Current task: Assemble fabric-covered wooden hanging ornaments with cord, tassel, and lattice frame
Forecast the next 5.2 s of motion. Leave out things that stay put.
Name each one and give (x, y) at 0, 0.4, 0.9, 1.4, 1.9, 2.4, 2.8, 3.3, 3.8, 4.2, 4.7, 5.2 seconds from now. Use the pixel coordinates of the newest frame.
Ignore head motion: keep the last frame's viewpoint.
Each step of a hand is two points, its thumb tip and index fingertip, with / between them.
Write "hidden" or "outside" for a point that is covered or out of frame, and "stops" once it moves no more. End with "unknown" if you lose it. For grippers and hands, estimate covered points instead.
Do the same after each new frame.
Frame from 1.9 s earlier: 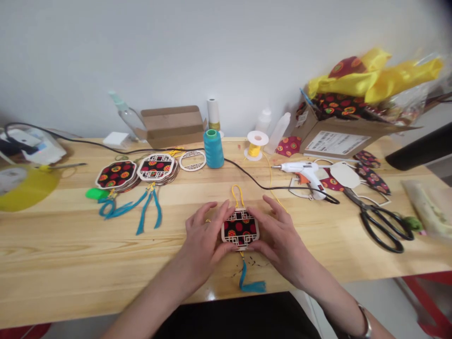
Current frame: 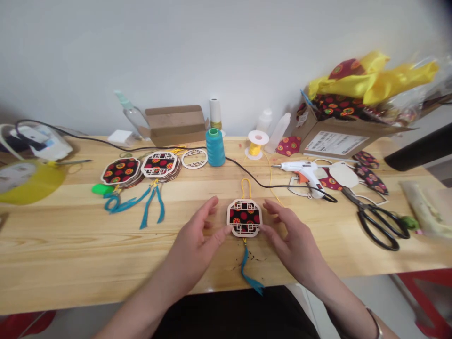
octagonal wooden ornament with floral fabric, yellow loop and teal tassel: (244, 218) (245, 218) (245, 219) (246, 219) (251, 224) (245, 236) (244, 238) (245, 237) (244, 240) (249, 246) stops
left hand: (228, 223)/(217, 199) (217, 214)/(224, 209) (231, 220)/(237, 207) (243, 219)/(245, 201) (237, 226)/(239, 207) (249, 243)/(250, 214) (248, 242)/(254, 223) (249, 242)/(253, 222) (248, 241)/(255, 229) (252, 249)/(261, 239) (252, 249)/(263, 237) (250, 249)/(261, 234)
right hand: (264, 223)/(263, 201) (275, 220)/(269, 200) (276, 221)/(271, 198) (275, 223)/(270, 201) (263, 219)/(258, 219) (259, 230)/(255, 233) (260, 236)/(256, 235) (262, 237)/(258, 234) (268, 243)/(261, 227) (267, 221)/(261, 232) (263, 232)/(264, 234) (261, 233)/(259, 232)

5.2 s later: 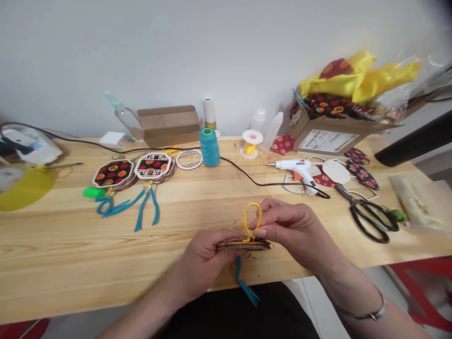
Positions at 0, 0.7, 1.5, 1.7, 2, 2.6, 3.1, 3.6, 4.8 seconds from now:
octagonal wooden ornament with floral fabric, yellow loop and teal tassel: (244, 245) (242, 244) (241, 243) (242, 243) (241, 240) (234, 233) (233, 235) (232, 236) (229, 236)
white hot glue gun: (297, 169) (297, 169) (297, 169) (297, 169) (297, 169) (297, 166) (296, 169) (295, 170) (321, 179)
left hand: (245, 247)/(256, 232) (245, 248)/(254, 230) (245, 247)/(253, 228) (245, 246)/(254, 228) (243, 244)/(252, 227) (238, 235)/(245, 226) (239, 236)/(246, 226) (236, 239)/(243, 228) (232, 238)/(239, 227)
right hand: (254, 231)/(253, 229) (252, 229)/(252, 229) (250, 234)/(246, 234) (253, 233)/(244, 224) (255, 230)/(245, 223) (304, 165)/(309, 176) (295, 175)/(311, 184) (300, 179)/(308, 185) (311, 191)/(311, 174)

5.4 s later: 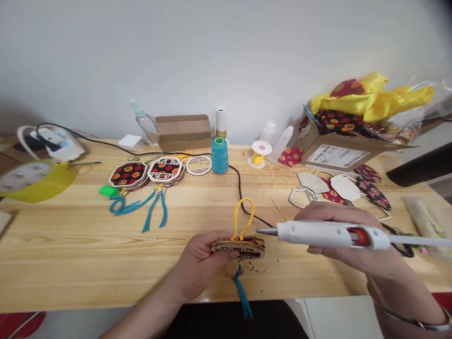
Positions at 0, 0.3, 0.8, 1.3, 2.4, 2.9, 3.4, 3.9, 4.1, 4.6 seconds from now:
octagonal wooden ornament with floral fabric, yellow loop and teal tassel: (239, 249) (239, 250) (239, 251) (240, 251) (244, 258) (243, 257) (244, 260) stops
white hot glue gun: (331, 236) (328, 243) (322, 244) (318, 244) (316, 246) (315, 247) (314, 246) (313, 246) (312, 246) (317, 248)
left hand: (242, 251)/(250, 238) (243, 255)/(253, 240) (243, 254)/(250, 243) (245, 254)/(253, 243) (246, 261)/(254, 244) (247, 260)/(254, 247) (247, 262)/(253, 251) (246, 265)/(257, 252) stops
right hand: (310, 250)/(305, 232) (305, 271)/(300, 250) (304, 276)/(296, 252) (303, 275)/(299, 256) (302, 279)/(293, 254) (299, 277)/(300, 257) (302, 279)/(299, 256) (298, 279)/(296, 256) (296, 278)/(297, 256) (302, 277)/(313, 263)

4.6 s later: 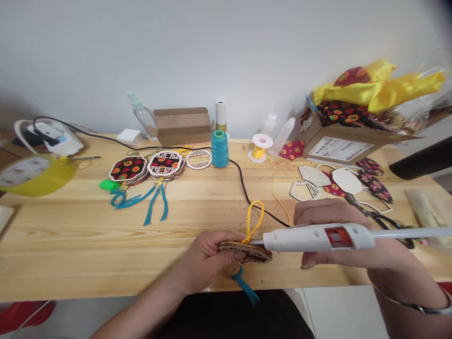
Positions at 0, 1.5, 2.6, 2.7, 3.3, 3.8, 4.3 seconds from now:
octagonal wooden ornament with floral fabric, yellow loop and teal tassel: (246, 251) (238, 237) (238, 238) (238, 238) (239, 239) stops
white hot glue gun: (318, 238) (295, 203) (295, 188) stops
left hand: (247, 255)/(256, 245) (241, 237)/(249, 230) (242, 239)/(249, 230) (241, 240)/(249, 230) (241, 241)/(251, 228) (242, 243)/(252, 230) (239, 249)/(246, 230)
right hand: (302, 267)/(313, 253) (297, 195)/(294, 196) (244, 238)/(246, 227) (244, 237)/(246, 229) (247, 239)/(250, 236) (251, 238)/(253, 236) (252, 241)/(254, 238)

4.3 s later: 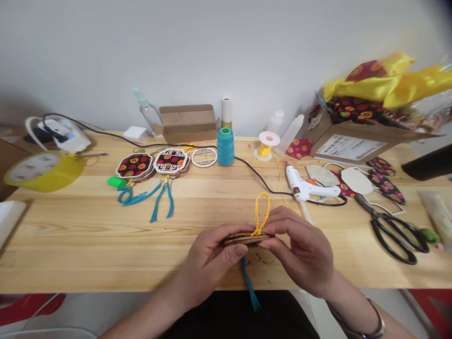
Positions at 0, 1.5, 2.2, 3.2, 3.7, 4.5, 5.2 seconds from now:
octagonal wooden ornament with floral fabric, yellow loop and teal tassel: (249, 240) (256, 244) (258, 250) (257, 250) (249, 235) (254, 236) (256, 221)
left hand: (247, 248)/(255, 229) (247, 242)/(257, 224) (256, 245)/(266, 233) (247, 239)/(254, 234) (229, 228)/(231, 215) (234, 225)/(237, 217) (235, 211)/(241, 202)
right hand: (261, 240)/(263, 238) (262, 230)/(267, 235) (259, 234)/(266, 241) (274, 219)/(265, 213) (268, 243)/(267, 228) (274, 243)/(278, 246) (268, 245)/(258, 245)

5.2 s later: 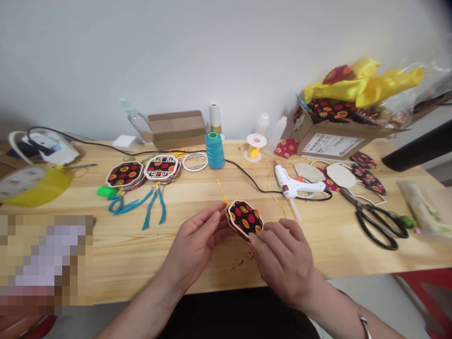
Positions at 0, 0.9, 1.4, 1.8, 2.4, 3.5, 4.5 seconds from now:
left hand: (224, 212)/(231, 204) (229, 217)/(219, 216) (229, 222)/(232, 209) (232, 221)/(236, 215) (234, 221)/(238, 216) (226, 228)/(240, 215) (229, 230)/(249, 216)
right hand: (257, 243)/(248, 244) (235, 244)/(234, 246) (231, 243)/(230, 243) (229, 244)/(228, 238) (232, 246)/(229, 238) (261, 211)/(258, 218) (257, 217)/(259, 231)

